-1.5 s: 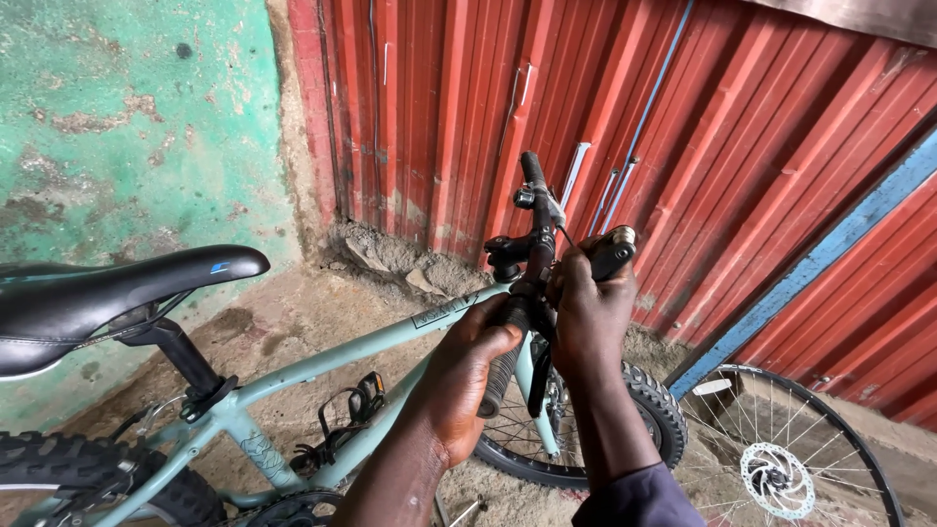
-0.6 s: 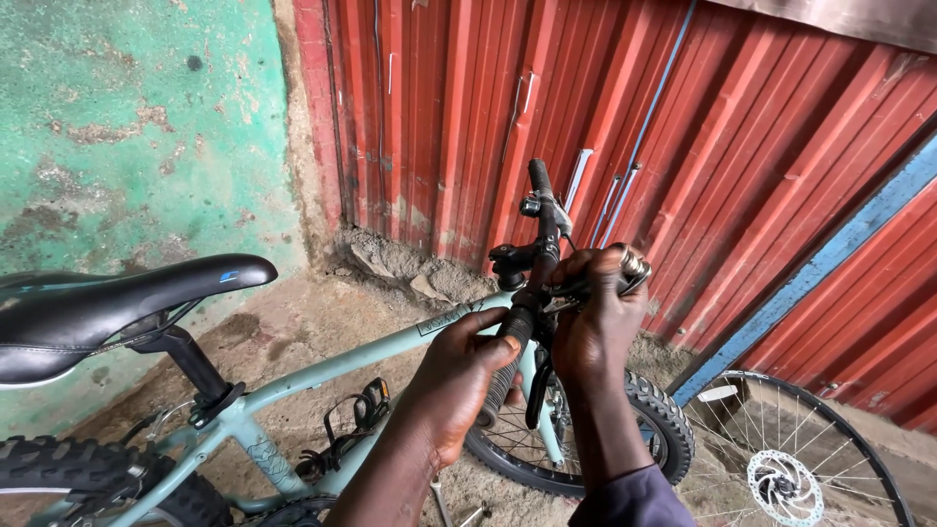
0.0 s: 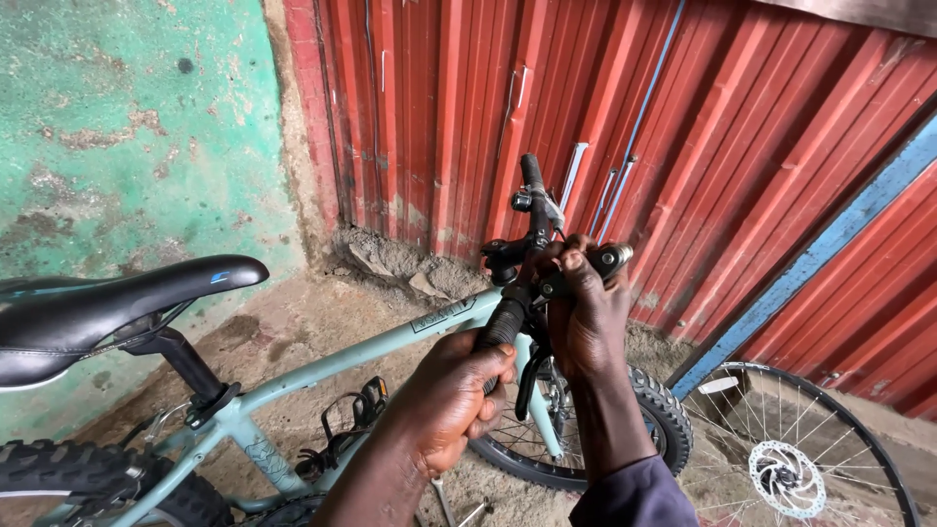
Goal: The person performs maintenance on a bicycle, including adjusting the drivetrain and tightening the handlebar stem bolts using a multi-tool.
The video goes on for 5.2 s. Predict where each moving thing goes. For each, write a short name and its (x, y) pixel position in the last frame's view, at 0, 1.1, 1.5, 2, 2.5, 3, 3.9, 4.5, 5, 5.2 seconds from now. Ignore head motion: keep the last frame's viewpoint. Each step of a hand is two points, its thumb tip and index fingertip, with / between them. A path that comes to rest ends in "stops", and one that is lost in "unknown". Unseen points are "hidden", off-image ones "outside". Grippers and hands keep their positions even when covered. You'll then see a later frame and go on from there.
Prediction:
light teal bicycle: (351, 360) (350, 359) (350, 358) (351, 365) (347, 377) (337, 401) (317, 398) (320, 386) (311, 368) (295, 365)
folding multi-tool: (597, 265) (594, 272) (584, 271) (594, 276) (585, 277) (743, 295) hidden hidden hidden hidden
black ribbed handlebar grip: (499, 334) (496, 335) (489, 332) (492, 335) (502, 343) (504, 366) (514, 346) (495, 378) (536, 388) (553, 387)
black brake lever: (531, 359) (531, 359) (531, 359) (531, 359) (531, 359) (531, 359) (532, 359) (530, 371) (534, 311) (536, 312)
left hand: (510, 361)/(508, 363) (509, 371)/(510, 372) (503, 364)/(506, 364) (504, 343)/(480, 314) (487, 332)/(502, 311) (491, 349)/(508, 329) (480, 323)/(477, 310) (259, 368)/(290, 381) (267, 351)/(273, 346) (251, 352)/(258, 344)
right hand: (567, 259)/(585, 251) (626, 268)/(592, 258) (614, 261)/(590, 241) (561, 272)/(575, 256) (637, 265)/(580, 251) (809, 298)/(752, 271) (575, 318)/(521, 332) (547, 314)/(515, 315) (558, 310)/(527, 308) (553, 314)/(515, 312)

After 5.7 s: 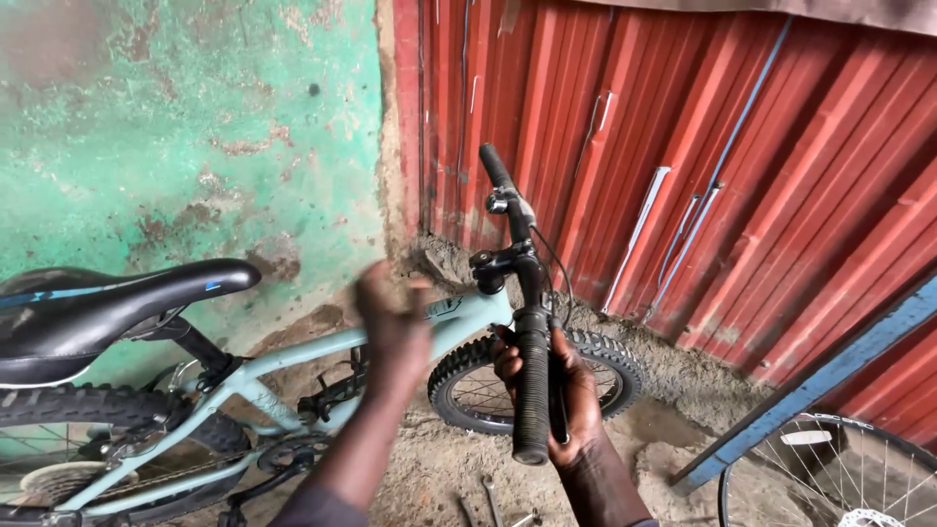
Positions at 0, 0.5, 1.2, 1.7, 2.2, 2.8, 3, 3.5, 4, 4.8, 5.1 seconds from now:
light teal bicycle: (334, 351) (324, 336) (349, 344) (350, 344) (347, 342) (348, 343) (345, 342) (334, 345) (336, 347) (366, 343) (363, 344)
black ribbed handlebar grip: (531, 395) (594, 413) stops
black brake lever: (556, 388) (555, 366) (613, 337) (615, 326) (615, 321) (629, 331) stops
left hand: (415, 276)/(374, 267) (538, 249)/(502, 262) (549, 251)/(518, 271) (553, 252)/(517, 273) (554, 251)/(518, 273) (556, 264)/(526, 268) (553, 262)/(526, 267) (548, 259)/(521, 262) (554, 260)/(528, 263) (561, 261)/(534, 265) (566, 261)/(540, 259)
right hand: (560, 331)/(509, 326) (550, 328)/(552, 324) (592, 324)/(574, 333) (625, 307)/(586, 304) (646, 310)/(577, 325) (585, 316)/(541, 321) (579, 326)/(543, 331) (604, 352)/(577, 356) (554, 344)/(529, 347) (599, 315)/(571, 322) (597, 319)/(566, 326)

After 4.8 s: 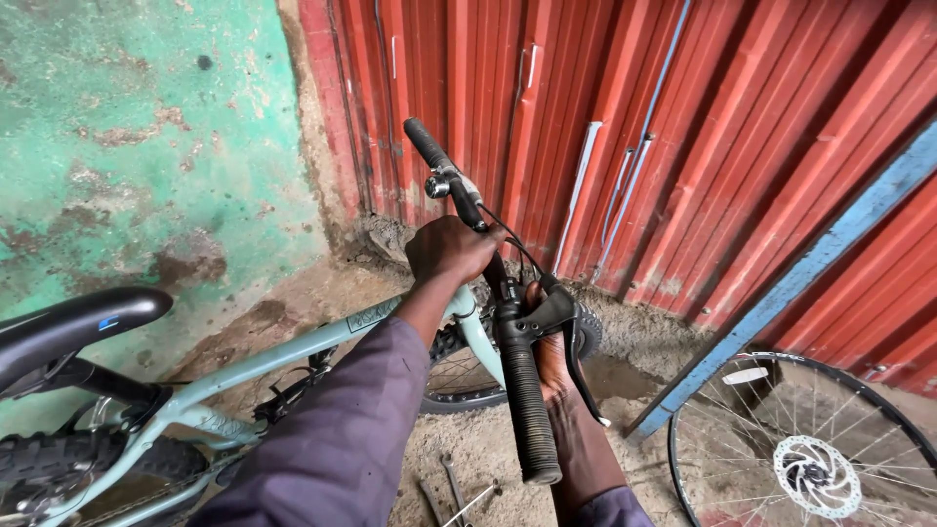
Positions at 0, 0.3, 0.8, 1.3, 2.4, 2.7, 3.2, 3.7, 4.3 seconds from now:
black brake lever: (558, 319) (558, 319) (558, 319) (555, 312) (528, 313) stops
right hand: (536, 291)/(512, 301) (538, 294)/(508, 305) (535, 298)/(510, 305) (572, 332)/(547, 334) (573, 308)/(568, 305) (522, 295)/(514, 308) (538, 283)/(544, 284) (538, 292)/(508, 298) (510, 311)/(496, 289)

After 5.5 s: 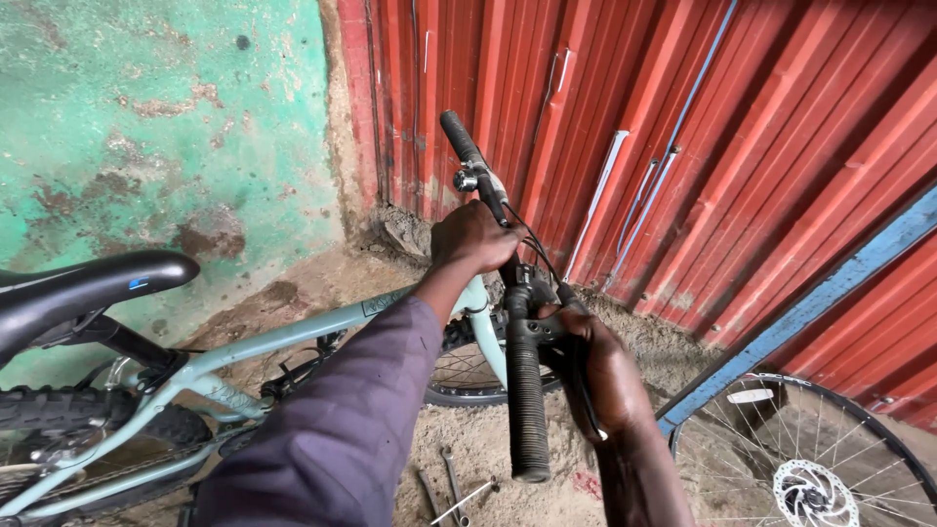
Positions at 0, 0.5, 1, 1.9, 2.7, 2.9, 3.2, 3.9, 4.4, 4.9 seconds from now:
light teal bicycle: (300, 334) (299, 336) (247, 358) (271, 346) (269, 355) (267, 346) (278, 349) (289, 336) (254, 348) (275, 342)
black ribbed handlebar grip: (526, 403) (526, 403) (526, 403) (526, 403) (526, 403) (526, 403) (526, 403) (546, 456) (514, 467) (522, 467)
black brake lever: (568, 344) (571, 332) (563, 341) (555, 352) (542, 389) (550, 376) (548, 368) (541, 346) stops
left hand: (520, 228)/(490, 248) (524, 232)/(488, 222) (492, 276)/(511, 245) (528, 267)/(516, 274) (535, 278)/(515, 273) (533, 271)/(520, 274) (536, 273)/(523, 276) (515, 250)/(514, 258) (510, 242)/(508, 256) (518, 254)/(515, 264)
right hand: (566, 315)/(539, 320) (576, 297)/(567, 280) (574, 295)/(562, 277) (555, 303)/(544, 293) (543, 329)/(534, 319) (568, 331)/(566, 327) (515, 346)/(509, 327) (562, 381)/(514, 358) (497, 401)/(494, 427) (543, 385)/(491, 402)

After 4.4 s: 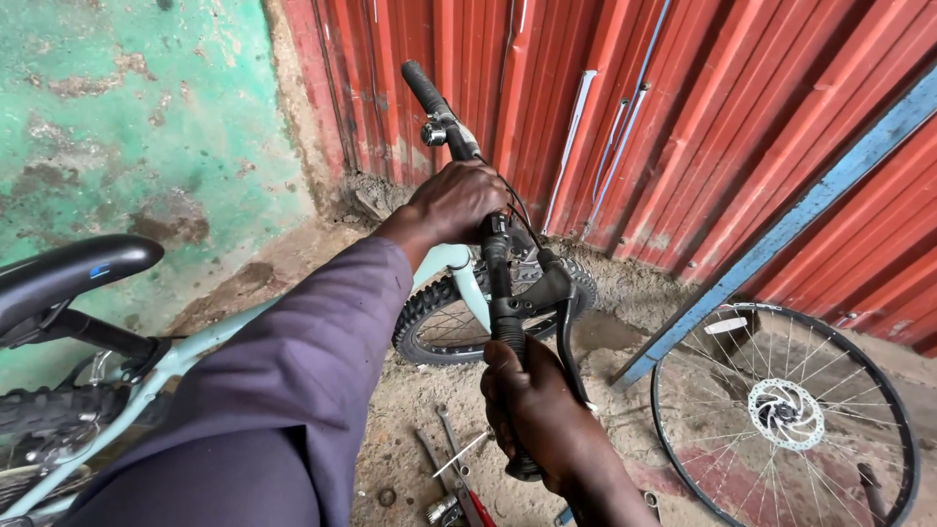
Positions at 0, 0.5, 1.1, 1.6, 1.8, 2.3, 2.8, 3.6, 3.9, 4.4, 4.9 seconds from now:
light teal bicycle: (234, 326) (255, 318) (233, 328) (233, 326) (245, 310) (225, 322) (214, 328) (218, 324) (216, 320) (205, 339) (233, 308)
black ribbed handlebar grip: (515, 403) (520, 400) (517, 407) (513, 422) (507, 392) (508, 410) (497, 411) (506, 439) (496, 472) (486, 503) (486, 463)
black brake lever: (556, 293) (556, 293) (556, 293) (556, 293) (556, 293) (556, 293) (556, 293) (556, 293) (556, 293) (556, 293) (557, 248)
left hand: (486, 194)/(486, 209) (496, 206)/(493, 216) (484, 192)/(483, 209) (494, 198)/(494, 208) (494, 195)/(489, 208) (484, 192)/(486, 202) (488, 195)/(487, 206) (477, 191)/(484, 200) (481, 186)/(482, 195) (469, 202)/(479, 204) (470, 193)/(484, 190)
right hand: (492, 344)/(491, 370) (535, 323)/(485, 347) (496, 314)/(513, 342) (526, 361)/(534, 323) (513, 314)/(484, 316) (495, 320)/(491, 329) (484, 365)/(515, 349) (488, 329)/(480, 361) (483, 372)/(518, 367) (464, 448)/(474, 436) (573, 288)/(540, 273)

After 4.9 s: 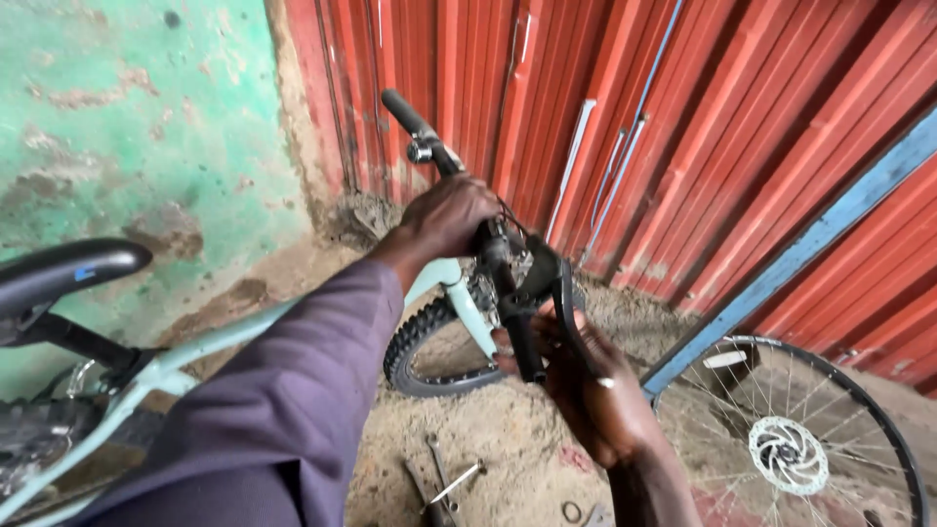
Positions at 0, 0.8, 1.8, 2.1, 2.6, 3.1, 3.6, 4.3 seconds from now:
light teal bicycle: (234, 334) (253, 325) (225, 334) (220, 342) (224, 341) (231, 341) (222, 341) (231, 328)
black ribbed handlebar grip: (483, 498) (484, 424) (484, 424) (484, 424) (484, 424) hidden hidden hidden
black brake lever: (553, 290) (594, 324) (594, 340) (600, 345) (641, 236) hidden hidden hidden
black gear shifter: (496, 239) (496, 239) (496, 239) (496, 239) (496, 239) (516, 264) (500, 276) (517, 340)
left hand: (471, 224)/(484, 221) (470, 198)/(477, 206) (473, 215)/(479, 212) (462, 207)/(477, 212) (486, 224)/(488, 220) (490, 245)/(490, 231) (489, 230)/(495, 226) (475, 213)/(472, 206)
right hand: (570, 322)/(539, 305) (557, 313)/(525, 316) (557, 337)/(536, 330) (564, 342)/(538, 346) (605, 267)/(588, 266) (561, 244)/(512, 265) (517, 269)/(492, 270) (535, 337)/(501, 325)

